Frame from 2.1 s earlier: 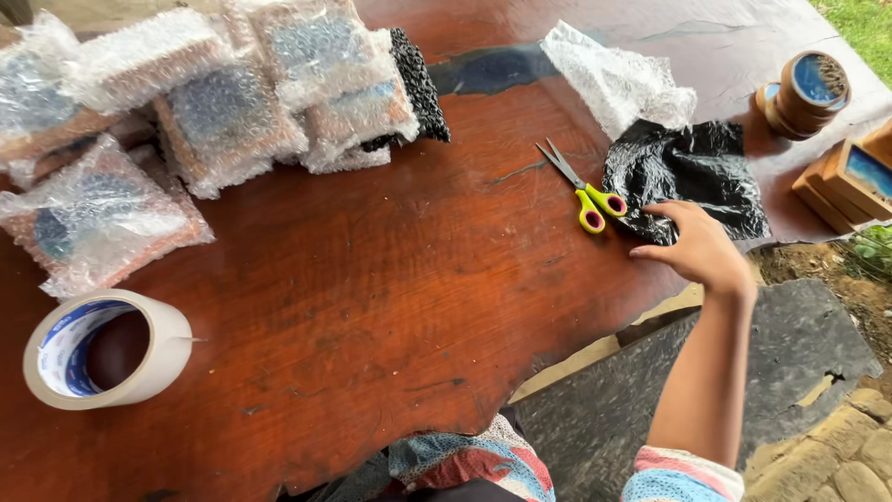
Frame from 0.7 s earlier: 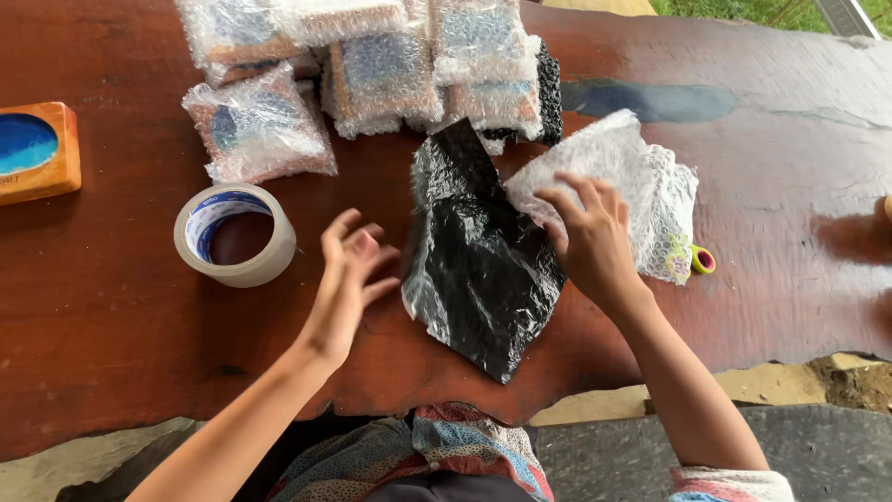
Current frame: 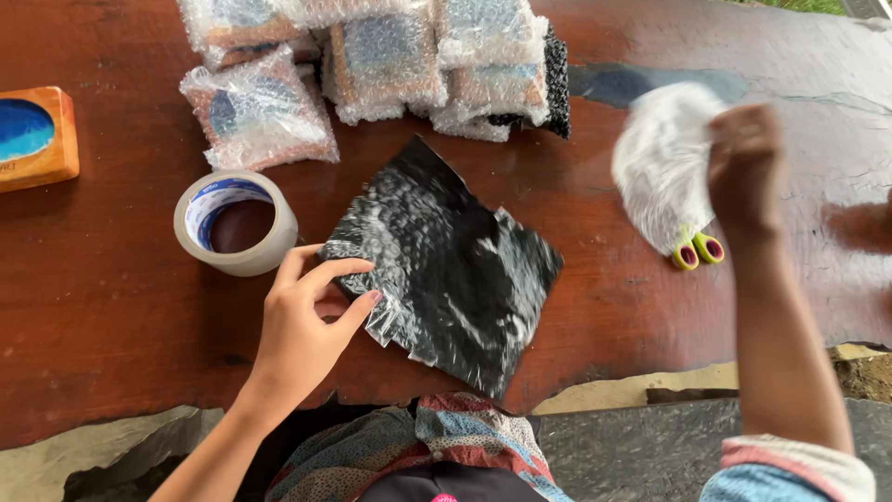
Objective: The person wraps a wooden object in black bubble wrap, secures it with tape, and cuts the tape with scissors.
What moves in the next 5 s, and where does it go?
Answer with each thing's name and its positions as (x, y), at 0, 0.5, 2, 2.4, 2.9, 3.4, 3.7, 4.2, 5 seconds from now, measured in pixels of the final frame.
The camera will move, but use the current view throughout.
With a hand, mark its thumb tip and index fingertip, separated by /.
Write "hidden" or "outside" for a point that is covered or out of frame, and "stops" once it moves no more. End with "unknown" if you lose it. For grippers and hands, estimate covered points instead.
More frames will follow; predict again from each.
black bubble wrap sheet: (443, 272) (434, 260) (454, 248) (459, 248) (449, 250) (406, 219) (437, 246) (433, 246) (444, 258)
clear bubble wrap sheet: (669, 165) (737, 141) stops
left hand: (374, 296)/(374, 271) (381, 330)/(364, 262) (345, 284)/(325, 245) (350, 298)/(328, 274) (329, 307)/(340, 298) (448, 248)/(432, 191) (454, 251)/(429, 196) (456, 255)/(429, 188) (468, 272)/(441, 203)
right hand: (725, 143)/(707, 130) (651, 138)/(657, 120) (470, 162)/(461, 153) (493, 150)/(477, 148) (476, 166)/(488, 160) (473, 182)/(477, 168) (468, 181)/(482, 179) (438, 217)/(459, 159) (447, 185)/(455, 178)

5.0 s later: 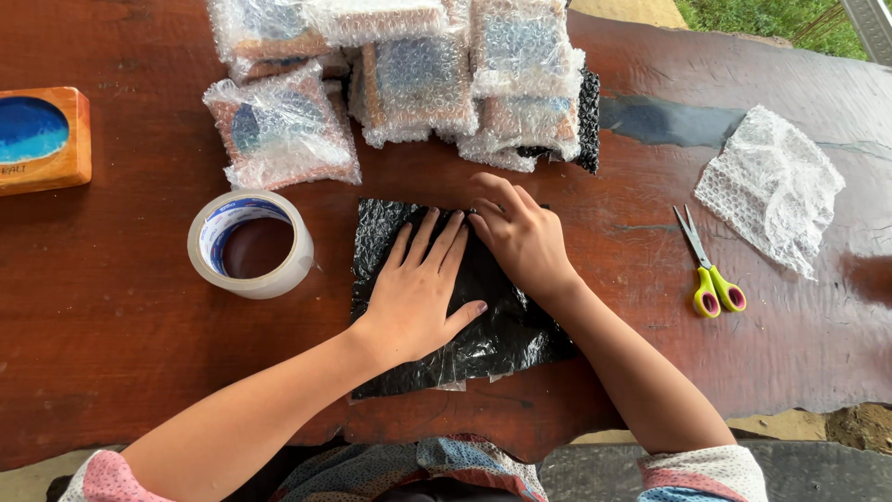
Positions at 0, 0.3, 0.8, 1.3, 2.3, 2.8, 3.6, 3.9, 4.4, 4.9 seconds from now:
black bubble wrap sheet: (464, 293) (464, 293) (463, 293) (463, 292) (445, 262) stops
left hand: (486, 307)/(463, 232) (485, 306)/(465, 231) (484, 306)/(460, 234) (484, 307)/(457, 232) (490, 274)/(488, 204) (481, 262)/(477, 214) (483, 263)/(486, 233) (479, 261)/(483, 238) (26, 113)/(73, 100) (100, 155)/outside
right hand: (471, 215)/(480, 207) (472, 211)/(478, 210) (488, 207)/(495, 209) (506, 196)/(511, 200) (845, 434)/(807, 379) outside (637, 493)/(637, 497) (638, 478)/(646, 487) (827, 451)/(852, 453) (733, 378)/(753, 386)

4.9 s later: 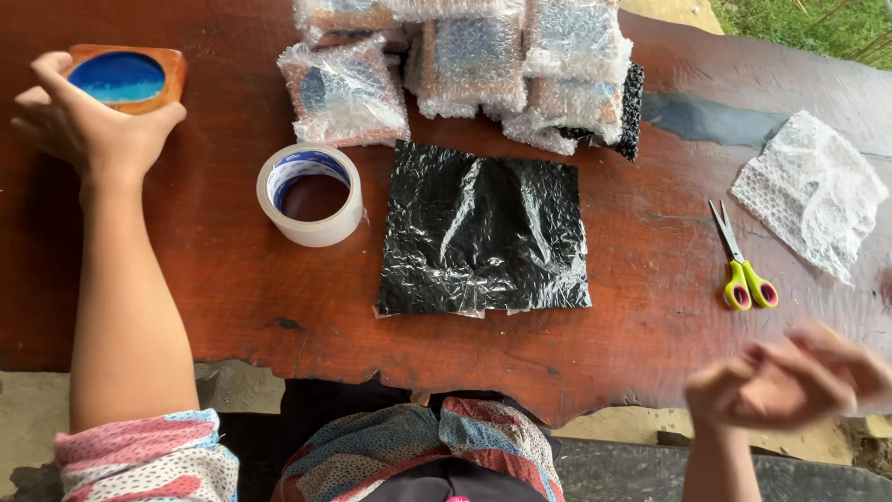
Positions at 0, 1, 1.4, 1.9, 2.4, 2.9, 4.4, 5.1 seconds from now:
black bubble wrap sheet: (485, 233) (485, 233) (485, 233) (485, 233) (485, 233) (485, 233) (536, 252) (537, 250)
wooden coaster with blue resin inlay: (123, 86) (530, 172) (561, 207) (546, 216) (435, 211) (430, 215) (491, 231) (491, 231)
left hand: (179, 110)/(73, 69) (476, 184)/(464, 132) (490, 220)/(504, 202) (414, 126)/(421, 96) (323, 88)/(334, 73) (333, 95)/(344, 80) (495, 168)/(491, 169) (496, 167)/(488, 166)
right hand: (760, 346)/(780, 356) (577, 203)/(568, 171) (514, 299)/(614, 155) (549, 274)/(564, 159) (450, 262)/(420, 192) (439, 263)/(419, 185) (537, 170)/(543, 169) (540, 169)/(547, 170)

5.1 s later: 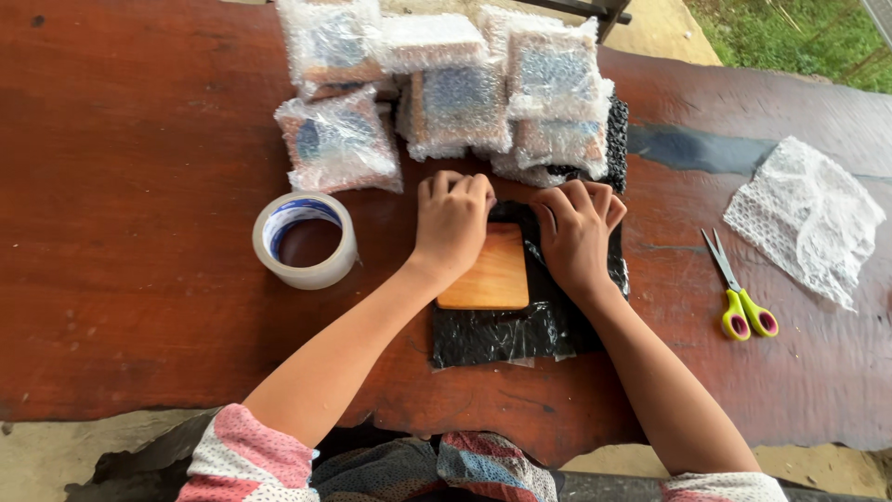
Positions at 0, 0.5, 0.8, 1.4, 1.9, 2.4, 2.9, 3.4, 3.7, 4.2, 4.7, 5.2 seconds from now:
black bubble wrap sheet: (532, 283) (533, 281) (532, 281) (532, 282) (532, 281) (532, 281) (532, 281) (533, 281) (532, 279) (539, 282) (550, 278) (539, 275)
left hand: (489, 203)/(481, 202) (489, 201)/(483, 208) (490, 202)/(484, 207) (490, 202)/(484, 207) (490, 202)/(484, 206) (490, 201)/(484, 206) (491, 201)/(487, 202) (490, 201)/(488, 199) (490, 202)/(488, 197) (471, 260)/(487, 263) (466, 298)/(490, 299) (468, 292)/(490, 297)
right hand: (531, 206)/(538, 206) (517, 205)/(523, 201) (518, 206)/(523, 201) (519, 206)/(525, 202) (517, 205)/(526, 201) (519, 205)/(528, 201) (519, 206)/(528, 201) (519, 205)/(529, 201) (519, 206)/(528, 202) (626, 245)/(633, 227) (623, 255)/(653, 276) (578, 240)/(592, 252)

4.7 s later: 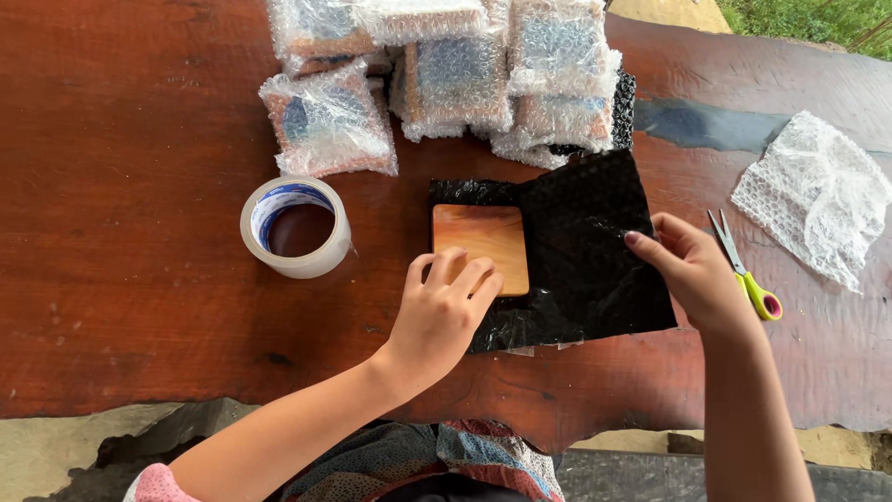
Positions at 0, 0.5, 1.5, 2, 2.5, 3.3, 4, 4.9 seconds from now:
black bubble wrap sheet: (551, 261) (540, 259) (471, 268) (467, 268) (472, 265) (473, 264) (495, 247) (506, 237)
left hand: (465, 283)/(489, 284) (467, 277)/(489, 282) (432, 250)/(412, 208) (423, 259)/(429, 224) (424, 261)/(430, 223) (422, 259)/(426, 221) (436, 250)/(421, 210) (484, 249)/(467, 227)
right hand: (627, 238)/(658, 260) (581, 222)/(595, 235) (457, 263)/(427, 257) (478, 272)/(464, 258) (518, 349)/(519, 325) (512, 247)/(529, 219) (531, 263)/(526, 237) (529, 255)/(509, 235)

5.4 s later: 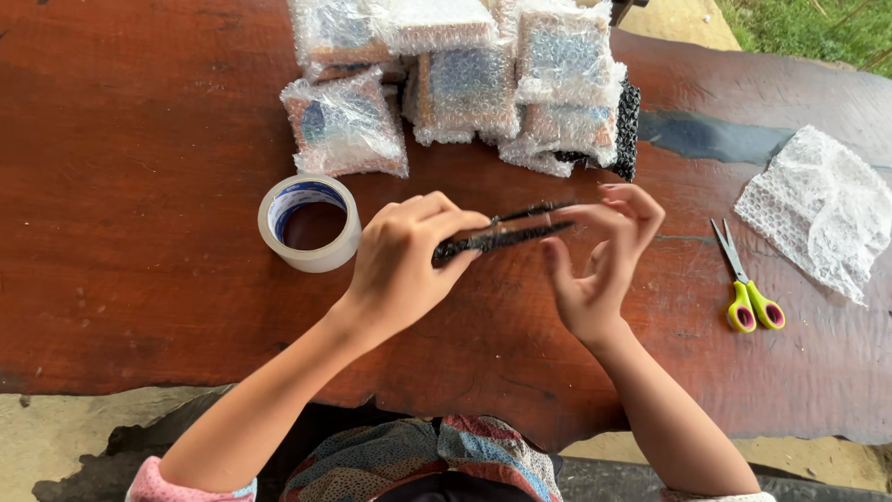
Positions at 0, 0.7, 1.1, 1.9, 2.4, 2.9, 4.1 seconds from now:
black bubble wrap sheet: (499, 233) (478, 244) (467, 250) (457, 256) (457, 254) (455, 254) (461, 232)
left hand: (469, 251)/(483, 227) (472, 282)/(474, 265) (466, 298)/(468, 274) (466, 294)/(462, 304) (465, 292)/(466, 293) (495, 304)/(491, 309) (351, 260)/(343, 217)
right hand: (556, 230)/(597, 210) (487, 267)/(496, 264) (485, 270)/(495, 261) (488, 296)/(483, 285) (475, 318)/(487, 291) (506, 288)/(509, 289) (538, 233)/(519, 224)

